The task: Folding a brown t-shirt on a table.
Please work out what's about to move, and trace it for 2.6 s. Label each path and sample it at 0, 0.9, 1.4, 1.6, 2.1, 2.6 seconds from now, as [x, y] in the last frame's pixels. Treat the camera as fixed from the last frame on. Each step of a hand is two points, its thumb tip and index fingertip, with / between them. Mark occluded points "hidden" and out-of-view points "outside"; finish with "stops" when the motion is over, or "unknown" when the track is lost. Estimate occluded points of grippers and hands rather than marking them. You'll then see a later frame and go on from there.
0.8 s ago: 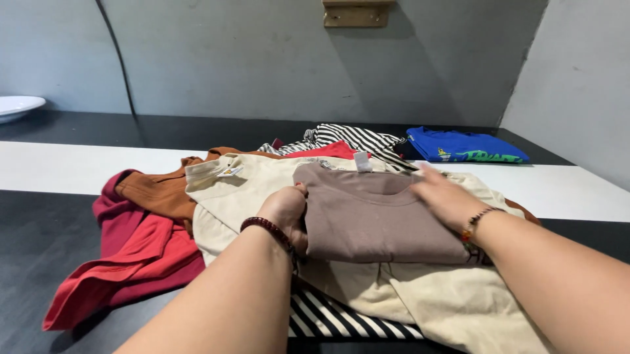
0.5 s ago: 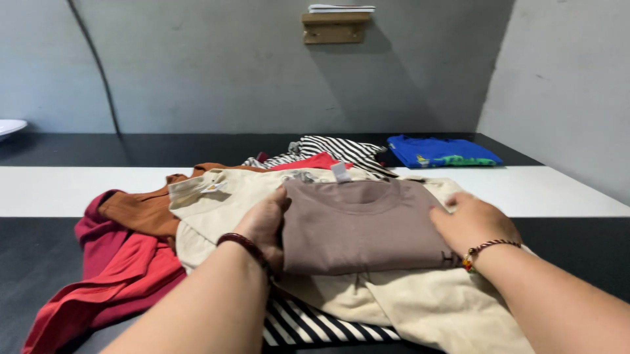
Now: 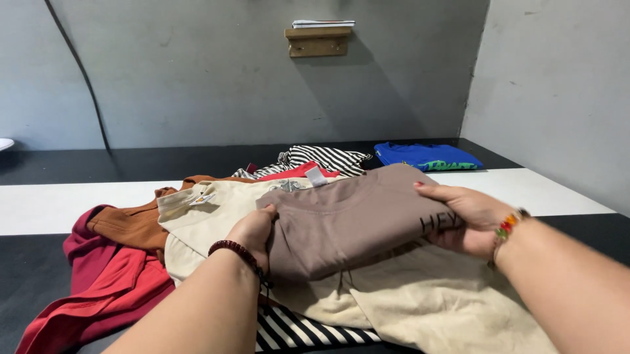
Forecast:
folded brown t-shirt: [354, 221] [373, 221] [378, 217] [383, 210] [385, 220] [389, 226]
left hand: [275, 205]/[300, 213] [304, 204]/[327, 204] [328, 223]/[332, 226] [315, 213]/[337, 226] [344, 212]/[333, 224] [337, 215]/[339, 230]
right hand: [422, 191]/[410, 198] [453, 198]/[427, 201] [424, 198]/[429, 204] [439, 203]/[437, 203] [422, 201]/[424, 202] [428, 209]/[426, 215]

